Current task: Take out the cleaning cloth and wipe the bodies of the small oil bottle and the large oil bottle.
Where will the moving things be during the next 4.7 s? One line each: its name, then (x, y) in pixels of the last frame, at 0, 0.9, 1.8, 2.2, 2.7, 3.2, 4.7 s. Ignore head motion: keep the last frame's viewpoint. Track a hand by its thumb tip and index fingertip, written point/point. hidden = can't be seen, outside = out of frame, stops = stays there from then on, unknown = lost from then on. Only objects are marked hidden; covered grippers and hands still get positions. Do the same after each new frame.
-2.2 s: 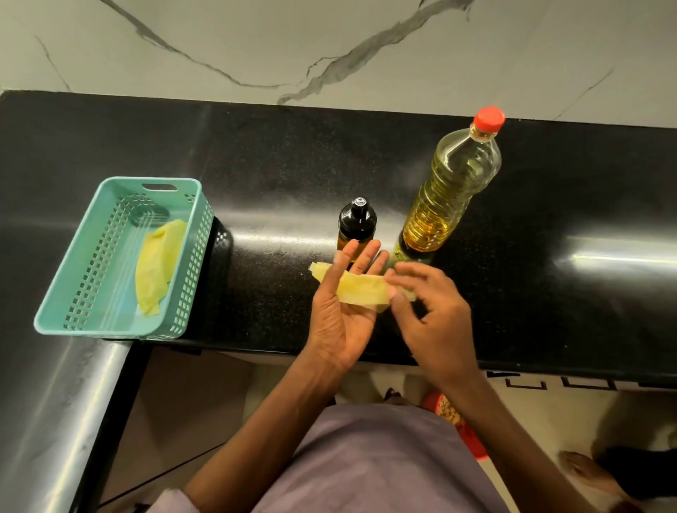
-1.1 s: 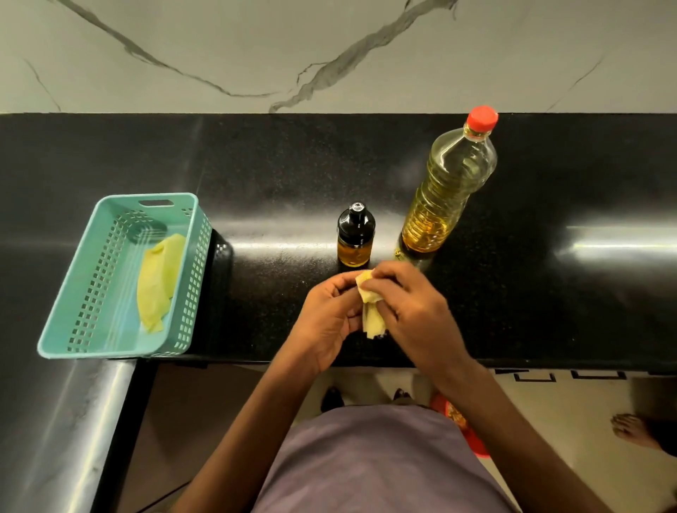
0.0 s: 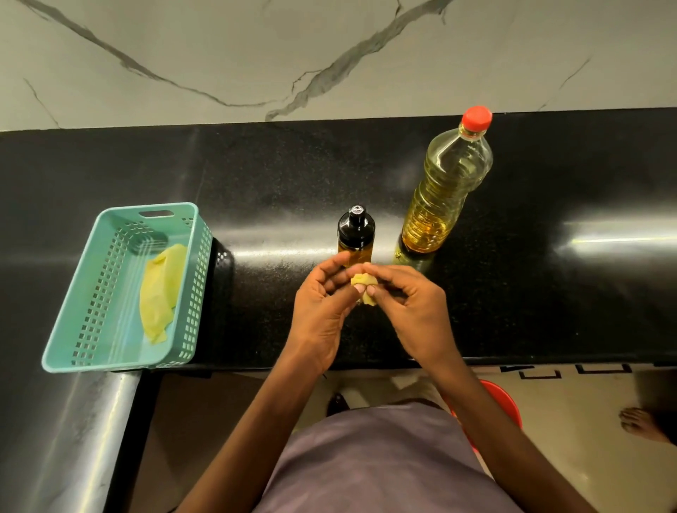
small yellow cleaning cloth: (365, 286) (352, 205) (344, 225) (363, 233) (368, 235) (364, 232) (347, 254)
small oil bottle with black top: (357, 236) (357, 232) (341, 235) (351, 237) (348, 255) (341, 246) (329, 252)
left hand: (365, 288)/(352, 256) (376, 235)/(354, 210) (357, 234)/(353, 212) (367, 237)/(355, 213) (354, 267)/(353, 226) (358, 245)/(328, 222) (316, 256)/(318, 222)
right hand: (368, 289)/(367, 256) (359, 203)/(355, 202) (353, 234)/(352, 231) (370, 230)/(369, 226) (372, 229)/(366, 227) (371, 231)/(365, 223) (350, 255)/(345, 262)

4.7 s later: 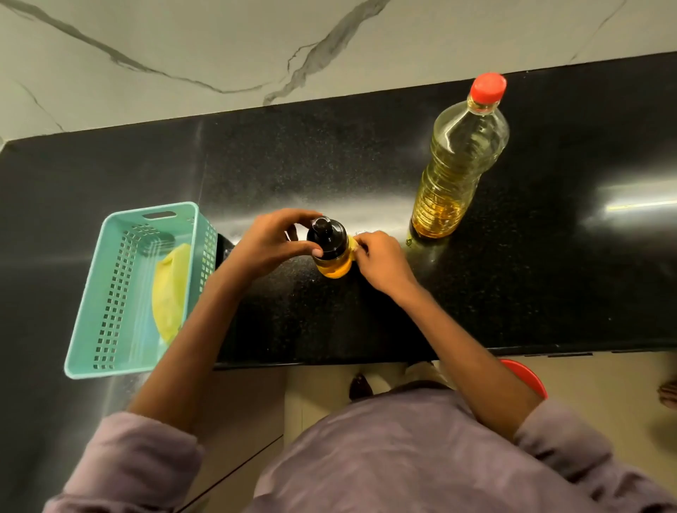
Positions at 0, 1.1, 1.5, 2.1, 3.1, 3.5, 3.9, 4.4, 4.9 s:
small yellow cleaning cloth: (353, 245) (338, 229) (333, 223) hidden hidden hidden (318, 223) (366, 281) (389, 265)
small oil bottle with black top: (331, 248) (320, 231) (315, 234) (314, 234) (306, 229) (306, 234) (306, 245) (277, 251) (255, 234)
left hand: (320, 251)/(320, 214) (345, 232)/(317, 207) (332, 240)/(311, 206) (328, 242)/(309, 201) (307, 205)/(291, 193) (301, 212)/(292, 195) (301, 224)/(294, 206) (280, 234)/(265, 217) (268, 221)/(245, 209)
right hand: (356, 246)/(352, 254) (347, 238)/(338, 231) (335, 219)/(326, 213) (324, 229)/(304, 227) (332, 261)/(325, 253) (341, 253)/(336, 241) (330, 227)/(315, 218) (376, 281)/(363, 272) (392, 265)/(382, 258)

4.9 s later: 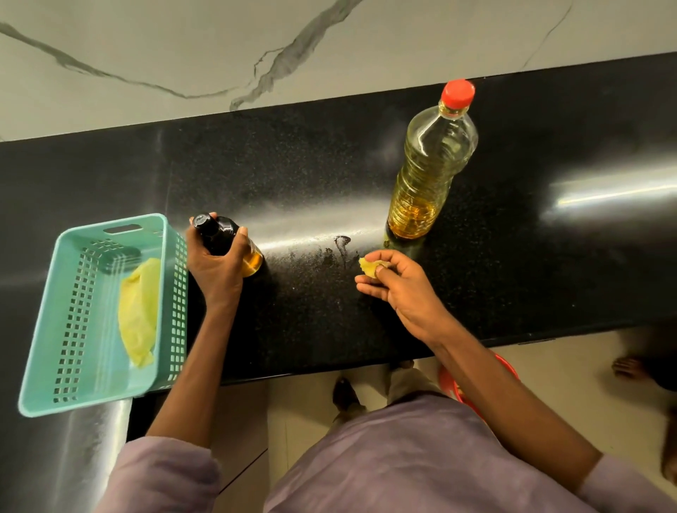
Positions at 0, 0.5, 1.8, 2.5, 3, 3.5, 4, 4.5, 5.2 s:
small yellow cleaning cloth: (370, 268) (377, 254) (450, 81) (469, 69) (462, 95) (470, 105) (478, 115) (417, 143) (476, 214)
small oil bottle with black top: (231, 244) (231, 246) (260, 233) stops
large clear oil bottle with red cap: (429, 169) (429, 169) (438, 165) stops
left hand: (244, 230)/(218, 219) (253, 240)/(191, 215) (461, 113)/(445, 92) (481, 96)/(448, 63) (479, 96)/(449, 77) (482, 93)/(456, 77) (481, 91)/(461, 84) (467, 96)/(455, 86) (467, 89)/(455, 66)
right hand: (373, 268)/(363, 261) (379, 254)/(374, 236) (464, 79)/(452, 56) (483, 73)/(473, 57) (463, 99)/(447, 84) (425, 123)/(422, 130) (480, 134)/(484, 110) (436, 157)/(417, 149) (481, 220)/(476, 208)

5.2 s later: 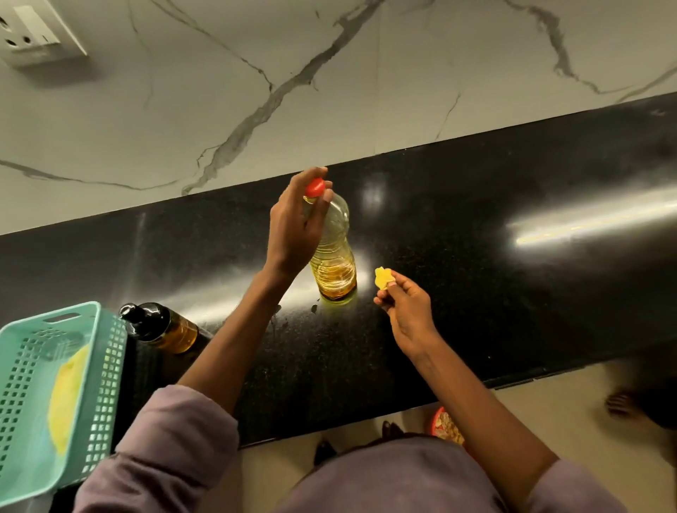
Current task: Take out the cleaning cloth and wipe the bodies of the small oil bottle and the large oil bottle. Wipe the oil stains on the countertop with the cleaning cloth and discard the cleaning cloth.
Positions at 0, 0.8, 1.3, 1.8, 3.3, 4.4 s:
small yellow cleaning cloth: (384, 278) (358, 297) (303, 323) (327, 305) (328, 282) (252, 332)
large clear oil bottle with red cap: (331, 244) (286, 234) (251, 250) (204, 249) (194, 244) (194, 244)
left hand: (324, 188)/(317, 169) (208, 154)/(204, 139) (189, 170)/(181, 158) (169, 187)/(159, 177) (301, 325)/(294, 303) (234, 365)/(235, 347)
right hand: (387, 283)/(384, 272) (356, 287)/(356, 281) (309, 327)/(303, 321) (331, 302)/(323, 300) (336, 282)/(332, 283) (258, 335)/(254, 332)

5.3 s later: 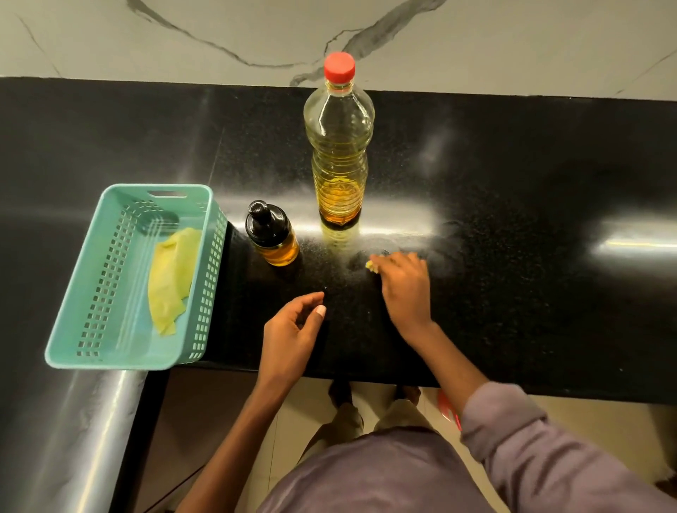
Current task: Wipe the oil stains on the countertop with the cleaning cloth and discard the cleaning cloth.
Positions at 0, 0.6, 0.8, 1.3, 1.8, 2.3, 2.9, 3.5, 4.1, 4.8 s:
small yellow cleaning cloth: (372, 265) (384, 251) (359, 292) (326, 280) (378, 273) (406, 259) (439, 243) (411, 270) (393, 263) (341, 241)
left hand: (320, 308)/(319, 290) (321, 310)/(321, 292) (334, 304)/(336, 287) (323, 318)/(324, 300) (351, 312)/(353, 296) (378, 306)/(379, 290) (415, 278)/(414, 265) (403, 287)/(396, 273) (351, 291)/(344, 278) (311, 298)/(308, 287)
right hand: (383, 266)/(376, 262) (391, 251)/(386, 248) (368, 294)/(360, 287) (335, 284)/(326, 277) (385, 281)/(378, 274) (425, 245)/(422, 244) (450, 261)/(442, 253) (423, 289)/(414, 278) (405, 280)/(393, 270) (354, 256)/(345, 247)

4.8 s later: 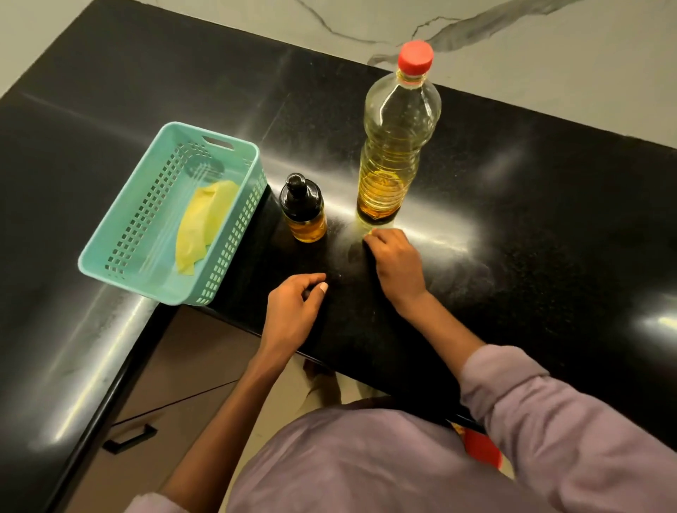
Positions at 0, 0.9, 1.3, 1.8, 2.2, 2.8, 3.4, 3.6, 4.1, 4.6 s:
small yellow cleaning cloth: (369, 235) (358, 269) (363, 252) (324, 278) (378, 309) hidden hidden hidden (380, 303) (535, 482)
left hand: (323, 282)/(323, 270) (327, 275)/(328, 263) (334, 279)/(333, 266) (305, 285)/(306, 273) (309, 297)/(312, 284) (305, 374)/(311, 355) (342, 390)/(350, 371) (344, 365)/(354, 350) (366, 350)/(379, 336) (524, 485)/(545, 488)
right hand: (377, 254)/(371, 242) (366, 287)/(357, 278) (374, 271)/(365, 259) (331, 297)/(324, 287) (382, 329)/(376, 312) (470, 306)/(461, 295) (473, 285)/(465, 284) (389, 281)/(385, 279) (377, 326)/(376, 316) (533, 487)/(541, 476)

